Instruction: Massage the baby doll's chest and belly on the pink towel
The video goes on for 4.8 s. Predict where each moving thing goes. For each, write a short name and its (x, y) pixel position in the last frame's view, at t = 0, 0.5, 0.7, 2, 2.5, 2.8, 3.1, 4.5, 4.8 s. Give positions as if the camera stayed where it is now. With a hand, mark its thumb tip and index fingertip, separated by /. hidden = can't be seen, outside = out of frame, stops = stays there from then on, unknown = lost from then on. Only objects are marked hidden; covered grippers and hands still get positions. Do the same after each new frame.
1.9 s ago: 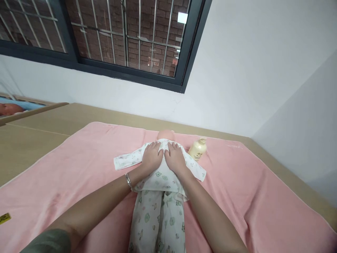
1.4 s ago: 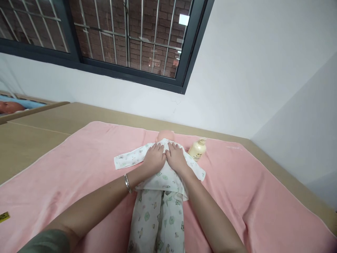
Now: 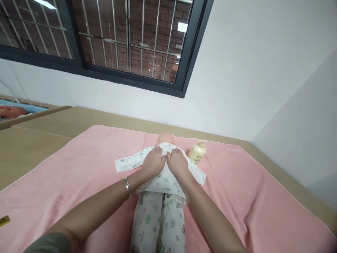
left hand: (164, 154)/(163, 149) (163, 152)/(161, 147) (164, 154)/(162, 148) (162, 151)/(161, 147) (162, 155)/(164, 148) (162, 155)/(162, 147) (158, 152)/(158, 146) (176, 133)/(187, 134) (185, 135)/(196, 137)
right hand: (169, 152)/(171, 152) (168, 152)/(169, 155) (169, 151)/(171, 150) (166, 158)/(165, 151) (168, 154)/(166, 149) (167, 153)/(166, 148) (166, 151)/(166, 141) (202, 141)/(198, 130) (198, 144)/(197, 139)

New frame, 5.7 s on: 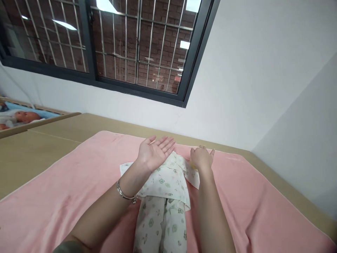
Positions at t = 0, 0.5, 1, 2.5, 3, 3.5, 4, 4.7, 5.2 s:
left hand: (158, 137)/(166, 135) (164, 142)/(172, 144) (171, 156)/(176, 145) (189, 197)/(185, 165) (145, 152)/(159, 129) unknown
right hand: (195, 148)/(194, 152) (174, 144)/(172, 141) (174, 148)/(170, 137) (190, 156)/(180, 137) (122, 236)/(160, 171) (193, 153)/(189, 134) (169, 158)/(165, 156) (167, 159)/(168, 152) (169, 158)/(169, 152)

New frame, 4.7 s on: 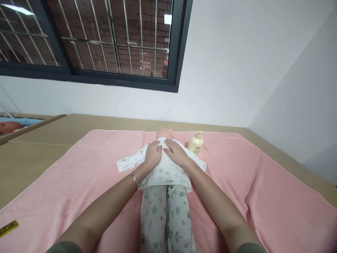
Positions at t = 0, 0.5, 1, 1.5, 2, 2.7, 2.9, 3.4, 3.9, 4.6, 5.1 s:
left hand: (159, 145)/(160, 141) (158, 145)/(161, 142) (158, 147)/(161, 143) (162, 148)/(162, 143) (162, 148)/(161, 143) (163, 151)/(162, 144) (164, 151)/(163, 145) (162, 148)/(161, 143) (162, 151)/(160, 145) (162, 147)/(161, 144) (164, 152)/(161, 147)
right hand: (164, 148)/(165, 141) (166, 146)/(166, 141) (167, 146)/(169, 141) (169, 146)/(169, 141) (167, 147)/(169, 144) (167, 146)/(169, 145) (168, 146)/(169, 146) (167, 148)/(169, 147) (168, 148)/(170, 147) (167, 148)/(170, 149) (169, 147)/(170, 144)

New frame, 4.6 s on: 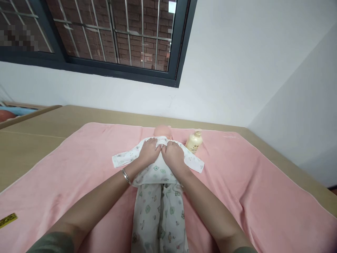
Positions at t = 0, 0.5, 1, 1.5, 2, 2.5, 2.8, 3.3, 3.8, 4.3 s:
left hand: (159, 143)/(158, 140) (161, 149)/(159, 143) (160, 142)/(158, 141) (160, 147)/(159, 147) (160, 143)/(160, 141) (161, 147)/(161, 140) (159, 144)/(159, 138) stops
right hand: (165, 145)/(168, 145) (166, 143)/(168, 141) (163, 146)/(164, 142) (166, 142)/(166, 141) (164, 145)/(164, 145) (164, 145)/(166, 138) (163, 146)/(165, 139) (164, 145)/(165, 139) (164, 144)/(168, 137) (162, 147)/(165, 141)

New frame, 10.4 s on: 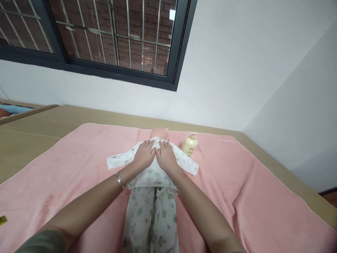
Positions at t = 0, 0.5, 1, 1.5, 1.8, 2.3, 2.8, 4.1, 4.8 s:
left hand: (154, 147)/(154, 141) (154, 149)/(154, 143) (156, 151)/(156, 145) (157, 150)/(157, 144) (155, 146)/(156, 143) (156, 151)/(157, 146) (154, 148)/(155, 142) (157, 156)/(161, 150) (180, 125)/(185, 130)
right hand: (159, 148)/(159, 141) (159, 149)/(162, 142) (160, 147)/(161, 140) (161, 147)/(159, 142) (159, 148)/(161, 141) (161, 146)/(161, 141) (161, 146)/(162, 140) (166, 143)/(159, 133) (193, 137)/(189, 131)

